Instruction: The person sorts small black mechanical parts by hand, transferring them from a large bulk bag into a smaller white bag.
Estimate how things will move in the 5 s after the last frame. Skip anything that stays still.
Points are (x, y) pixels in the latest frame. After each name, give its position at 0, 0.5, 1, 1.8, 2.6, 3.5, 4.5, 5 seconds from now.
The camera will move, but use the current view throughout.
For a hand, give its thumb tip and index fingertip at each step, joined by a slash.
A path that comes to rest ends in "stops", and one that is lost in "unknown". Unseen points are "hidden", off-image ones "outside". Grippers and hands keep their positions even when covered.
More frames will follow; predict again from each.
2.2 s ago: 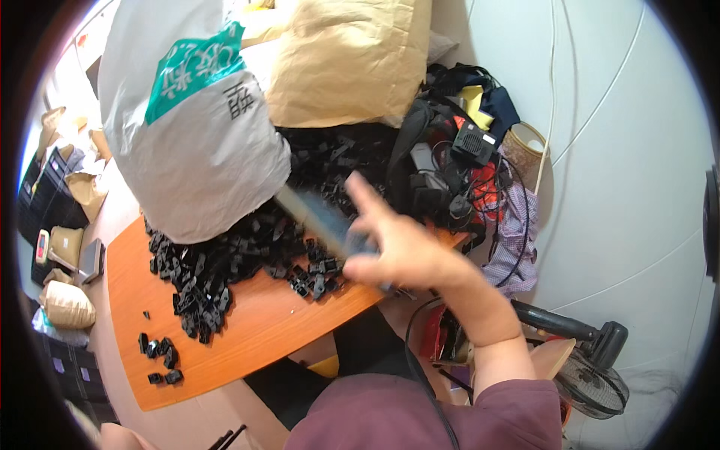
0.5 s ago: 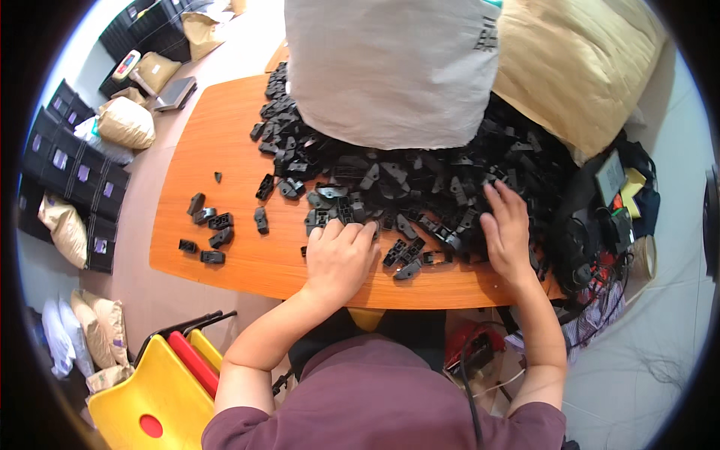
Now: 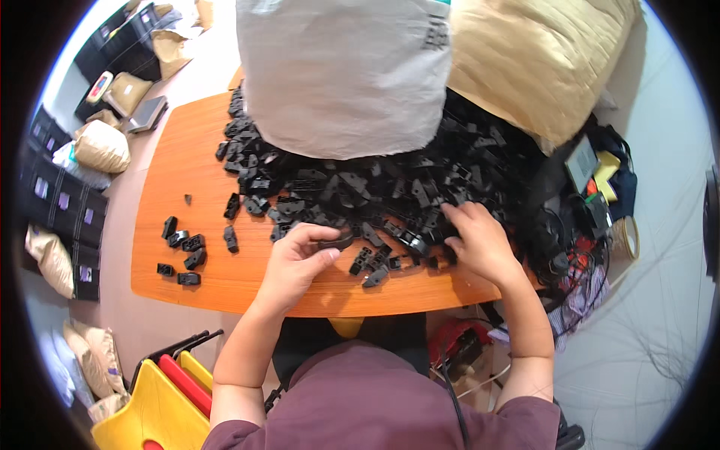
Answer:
black plastic insert: (334, 241) (370, 278) (386, 265) (383, 274) (347, 300) (178, 255) stops
black plastic housing: hidden (403, 263) (405, 258) (407, 273) (357, 299) (178, 255) stops
black plastic insert: (231, 238) (231, 238) (231, 238) (231, 238) (231, 238) (235, 235) (367, 251) (412, 243)
black plastic housing: hidden hidden hidden hidden hidden hidden (405, 238) (417, 200)
left hand: (336, 253)/(336, 234) (419, 250)/(418, 224) (391, 271)/(396, 245) (397, 271)/(395, 245) (353, 294)/(352, 262) (241, 239)/(225, 236) (370, 262)/(375, 241) (415, 251)/(420, 232)
right hand: (452, 241)/(447, 214) (446, 246)/(448, 213) (426, 262)/(422, 234) (420, 266)/(420, 242) (384, 293)/(376, 267) (456, 243)/(455, 231) (411, 251)/(417, 221) (425, 202)/(421, 181)

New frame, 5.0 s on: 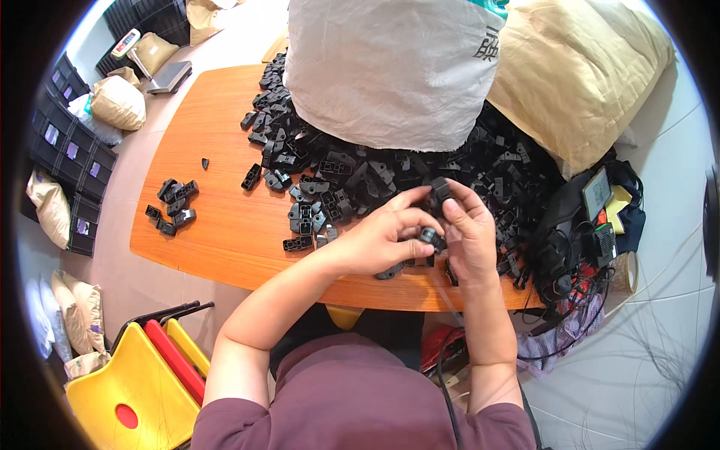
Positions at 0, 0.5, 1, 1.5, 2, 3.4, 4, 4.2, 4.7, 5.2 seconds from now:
black plastic insert: (432, 237) (412, 202) (411, 215) (370, 214) (212, 185) stops
black plastic housing: (441, 196) (439, 203) (424, 216) (383, 214) (212, 185) stops
black plastic latch part: hidden hidden hidden hidden hidden hidden (304, 217) (215, 229) (216, 213) (216, 213)
black plastic latch part: hidden hidden hidden hidden hidden hidden hidden hidden (510, 195) (384, 228)
left hand: (430, 247)/(437, 228) (413, 217)/(417, 193) (414, 231)/(420, 204) (361, 225)/(363, 190) (258, 221)/(257, 207) (323, 179)/(340, 170) (283, 203)/(291, 188) (209, 215)/(206, 215) (330, 255)/(314, 232) (373, 249)/(353, 209)
right hand: (446, 200)/(444, 180) (438, 221)/(446, 187) (424, 235)/(432, 204) (377, 230)/(377, 191) (425, 219)/(412, 201) (384, 234)/(389, 222) (435, 244)/(450, 203) (492, 227)/(501, 208) (504, 203)/(517, 181) (391, 235)/(394, 206)

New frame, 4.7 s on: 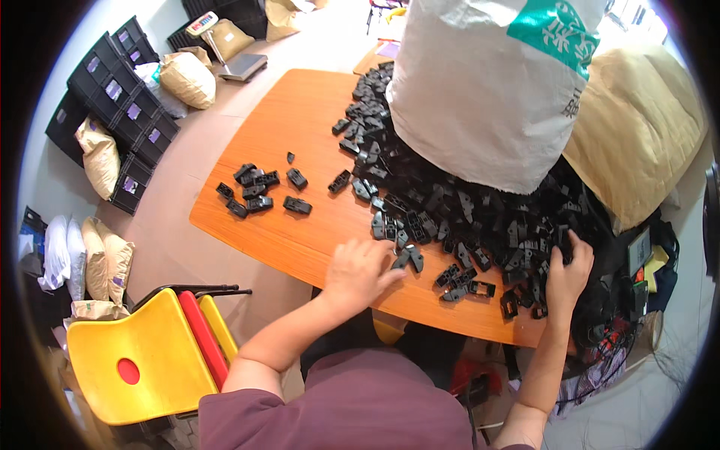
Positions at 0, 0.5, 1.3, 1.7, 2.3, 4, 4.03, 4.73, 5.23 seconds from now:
black plastic latch part: (565, 244) (459, 255) (472, 239) (440, 258) (301, 203) hidden hidden hidden hidden
black plastic insert: hidden hidden hidden hidden hidden (429, 269) (431, 269) (436, 254) (437, 233)
black plastic housing: hidden hidden hidden hidden hidden (493, 273) (486, 271) (455, 252) (445, 234)
left hand: (399, 271)/(390, 247) (446, 272)/(439, 232) (465, 265)/(470, 241) (426, 263)/(427, 230) (315, 219)/(307, 207) (426, 280)/(428, 260) (428, 281)/(431, 259) (430, 257)/(436, 238) (432, 206)/(431, 189)
right hand: (559, 251)/(573, 232) (463, 262)/(469, 236) (471, 244)/(467, 219) (444, 271)/(435, 247) (447, 276)/(449, 247) (506, 276)/(511, 252) (495, 278)/(501, 253) (456, 267)/(457, 242) (450, 234)/(453, 215)

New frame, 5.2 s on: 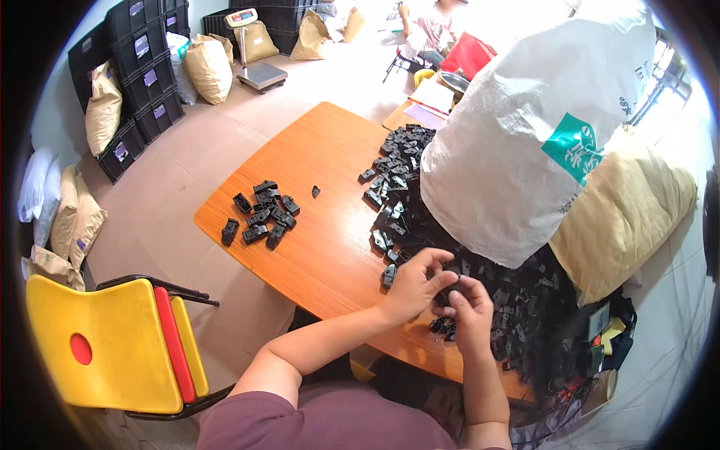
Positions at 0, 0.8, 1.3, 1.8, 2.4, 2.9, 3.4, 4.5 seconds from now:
small white woven bag: hidden (449, 14) (459, 23) hidden (193, 334) (224, 310) (351, 363) (288, 353)
left hand: (448, 265)/(444, 250) (488, 39)/(432, 22) outside unknown
right hand: (454, 290)/(458, 274) (518, 324)/(531, 312) (520, 320)/(527, 307) (517, 315)/(530, 292) (448, 448)/(444, 449) (292, 328)/(289, 324) (365, 342)/(363, 335) (298, 352)/(309, 343)

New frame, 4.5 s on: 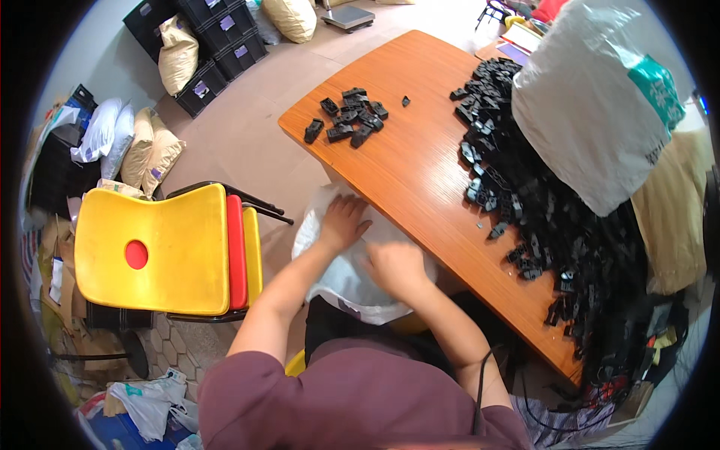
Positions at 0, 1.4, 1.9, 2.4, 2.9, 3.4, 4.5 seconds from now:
small white woven bag: (354, 264) (403, 285) (439, 309) (434, 319) (466, 318) stops
black plastic insert: hidden hidden (518, 250) (518, 250) (518, 242) (541, 270) hidden
black plastic housing: (557, 313) (557, 313) (557, 313) (557, 313) (556, 308) (563, 284) hidden
left hand: (364, 224)/(366, 204) (394, 238)/(401, 222) (405, 246)/(409, 233) (408, 317)/(437, 303) (516, 255)/(519, 231) (535, 279)/(543, 259) (515, 273)/(523, 265)
right hand: (364, 265)/(378, 257) (452, 290)/(463, 265) (450, 344)/(460, 304) (498, 391)/(503, 382) (546, 311)/(565, 300) (563, 298)/(582, 280) (559, 316)/(570, 314)

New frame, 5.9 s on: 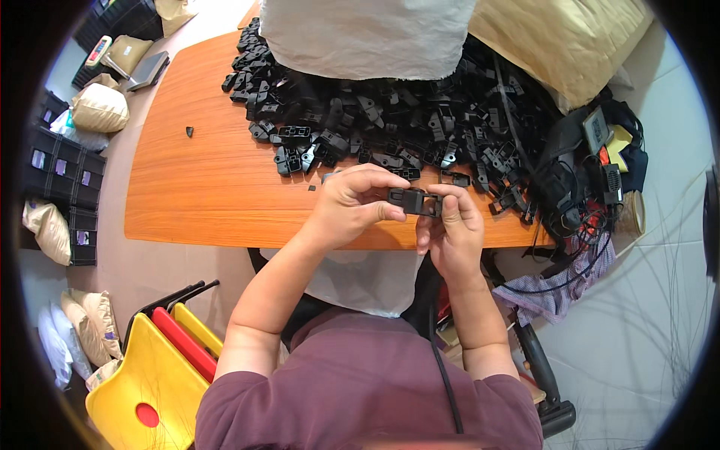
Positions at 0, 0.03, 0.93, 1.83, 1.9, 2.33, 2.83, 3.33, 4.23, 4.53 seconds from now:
black plastic insert: (398, 199) (398, 199) (401, 214) (396, 212) (395, 213) (394, 208) (385, 215) (354, 262) hidden hidden
black plastic housing: (423, 204) (423, 203) (411, 214) (415, 216) (413, 217) (413, 212) (392, 216) (354, 262) hidden hidden
black plastic insert: hidden hidden (337, 178) (337, 178) (337, 178) (337, 178) (337, 178) (342, 180) (389, 194) (388, 198)
black plastic housing: (454, 179) (454, 179) (454, 179) (454, 179) (454, 179) (454, 179) (454, 179) (441, 183) (408, 193) (407, 202)
left hand: (402, 214)/(406, 182) (401, 214)/(406, 183) (397, 227)/(399, 196) (393, 224)/(396, 198) (392, 226)/(394, 199) (392, 218)/(393, 194) (384, 230)/(382, 193) (337, 190)/(336, 170) (391, 207)/(390, 180) (389, 207)/(390, 181)
right hand: (450, 196)/(426, 187) (452, 196)/(428, 188) (417, 216)/(422, 189) (412, 231)/(422, 203) (413, 233)/(420, 205) (410, 230)/(419, 202) (397, 242)/(399, 211) (440, 203)/(445, 185) (424, 191)/(415, 185) (421, 201)/(412, 192)

